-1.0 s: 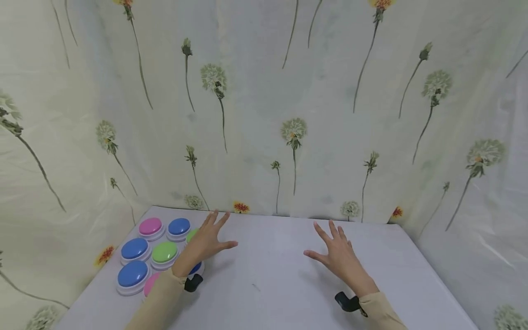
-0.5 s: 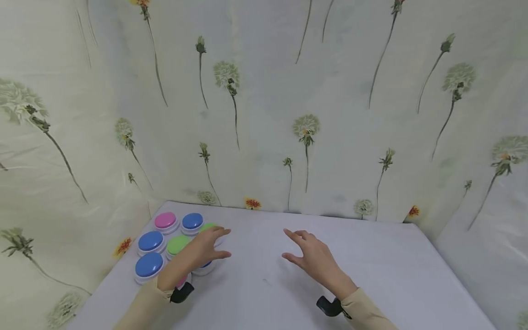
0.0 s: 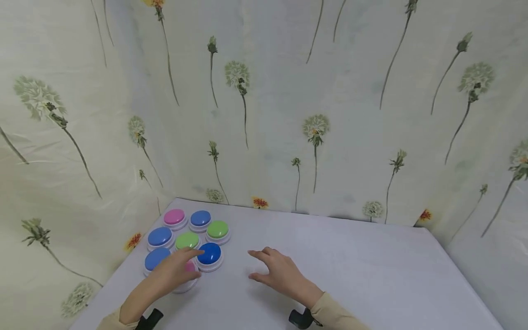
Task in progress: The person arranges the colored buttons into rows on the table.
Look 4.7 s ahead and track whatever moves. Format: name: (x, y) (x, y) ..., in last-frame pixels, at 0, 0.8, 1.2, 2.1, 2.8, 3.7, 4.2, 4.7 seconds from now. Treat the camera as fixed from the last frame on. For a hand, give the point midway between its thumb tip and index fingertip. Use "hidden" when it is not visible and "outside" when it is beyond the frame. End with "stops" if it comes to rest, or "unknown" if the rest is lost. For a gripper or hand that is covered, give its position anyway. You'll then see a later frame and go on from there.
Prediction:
pink button: (186, 273) (186, 273) (182, 274) (183, 274) (191, 272) (220, 268) (251, 256) (266, 243)
left hand: (215, 259) (190, 275) (189, 274) (191, 273) (199, 269) (227, 265) (257, 255) (273, 243)
right hand: (259, 260) (210, 279) (201, 275) (201, 275) (207, 272) (235, 268) (264, 257) (280, 244)

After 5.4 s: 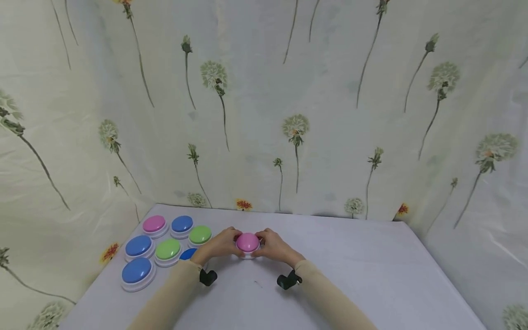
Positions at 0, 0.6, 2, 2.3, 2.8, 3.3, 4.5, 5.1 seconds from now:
left hand: (256, 243) (256, 243) (250, 234) (250, 234) (243, 237) (236, 254) (198, 257) (201, 258)
right hand: (262, 243) (262, 244) (261, 237) (262, 236) (264, 240) (260, 255) (220, 260) (211, 259)

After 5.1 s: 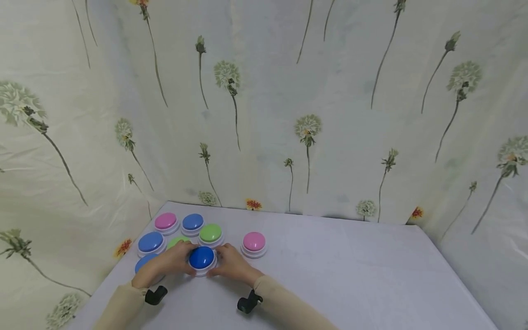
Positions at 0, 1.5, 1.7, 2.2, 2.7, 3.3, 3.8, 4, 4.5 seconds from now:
dark blue button: (201, 259) (208, 262) (214, 262) (238, 268) (263, 274) (278, 269) (284, 251) stops
left hand: (212, 257) (219, 259) (224, 260) (247, 266) (272, 272) (285, 266) (290, 248) stops
right hand: (221, 258) (226, 259) (232, 260) (254, 266) (278, 273) (293, 267) (299, 252) stops

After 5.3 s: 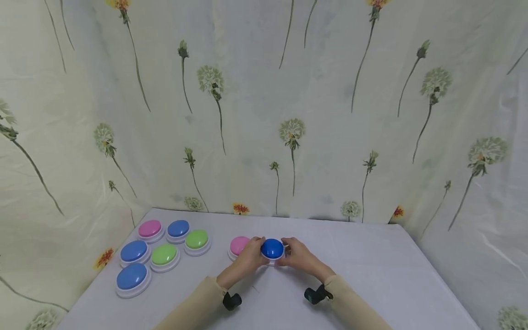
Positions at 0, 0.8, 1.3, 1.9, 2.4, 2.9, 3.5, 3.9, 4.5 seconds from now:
left hand: (279, 246) (272, 245) (262, 249) (234, 268) (196, 279) (147, 267) (144, 273) (143, 275) (146, 278)
right hand: (287, 248) (290, 248) (279, 251) (255, 264) (217, 274) (189, 273) (166, 275) (158, 277) (161, 278)

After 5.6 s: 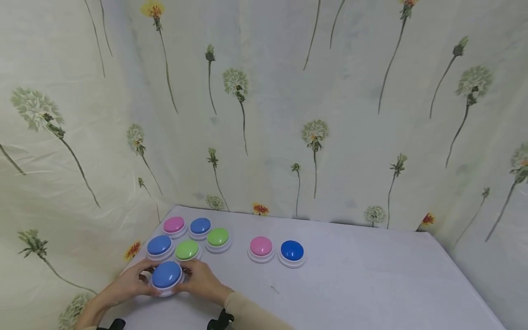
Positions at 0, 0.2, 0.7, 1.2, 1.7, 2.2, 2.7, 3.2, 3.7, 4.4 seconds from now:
light blue button: (167, 276) (172, 276) (197, 278) (233, 282) (270, 285) (295, 294) (322, 280) (327, 264) (328, 259) (327, 258)
left hand: (177, 272) (182, 272) (207, 273) (242, 278) (280, 283) (302, 289) (325, 278) (330, 261) (331, 256) (332, 255)
right hand: (186, 273) (192, 273) (216, 276) (250, 279) (287, 284) (311, 292) (337, 281) (343, 263) (343, 260) (341, 258)

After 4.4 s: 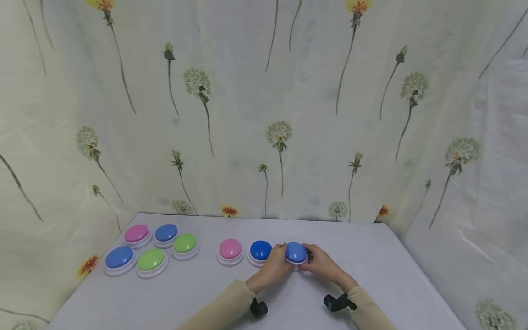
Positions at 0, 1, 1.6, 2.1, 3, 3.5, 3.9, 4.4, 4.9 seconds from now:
left hand: (299, 251) (277, 261) (258, 272) (229, 279) (164, 264) (161, 262) (164, 259) (165, 260) (169, 266)
right hand: (308, 253) (291, 258) (274, 267) (251, 277) (196, 270) (183, 267) (179, 261) stops

